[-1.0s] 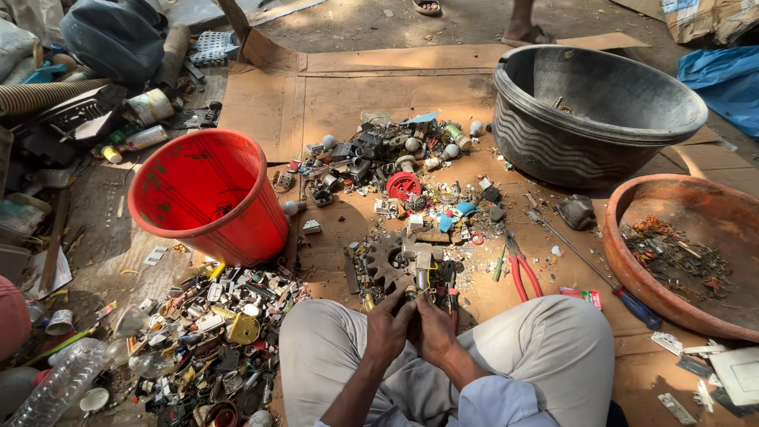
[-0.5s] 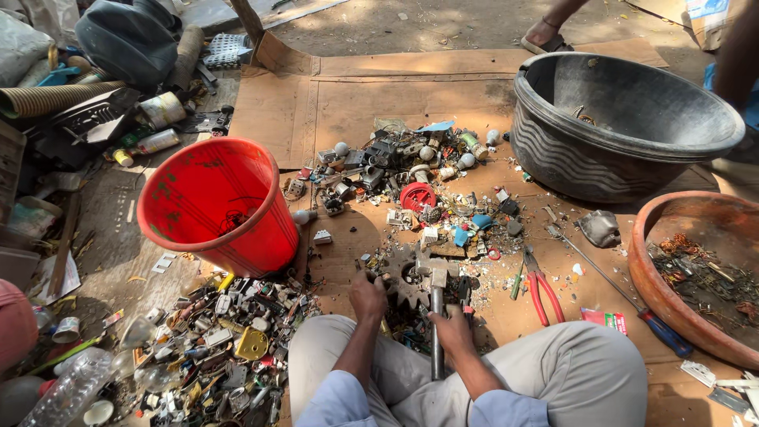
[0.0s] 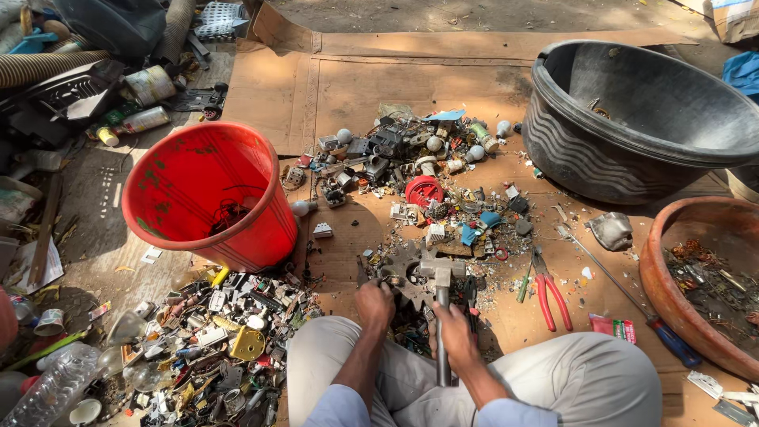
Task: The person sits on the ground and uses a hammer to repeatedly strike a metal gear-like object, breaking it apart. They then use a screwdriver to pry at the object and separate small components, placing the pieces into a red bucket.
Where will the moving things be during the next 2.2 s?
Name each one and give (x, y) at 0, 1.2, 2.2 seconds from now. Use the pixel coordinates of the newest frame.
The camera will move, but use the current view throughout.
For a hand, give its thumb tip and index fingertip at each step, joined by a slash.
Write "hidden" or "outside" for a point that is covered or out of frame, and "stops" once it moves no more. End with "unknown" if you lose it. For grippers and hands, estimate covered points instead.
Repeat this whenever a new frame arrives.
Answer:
metal hammer: (442, 297) (451, 275) (445, 280)
right hand: (435, 306)/(432, 314) (448, 301)/(463, 280) (449, 303)/(460, 279)

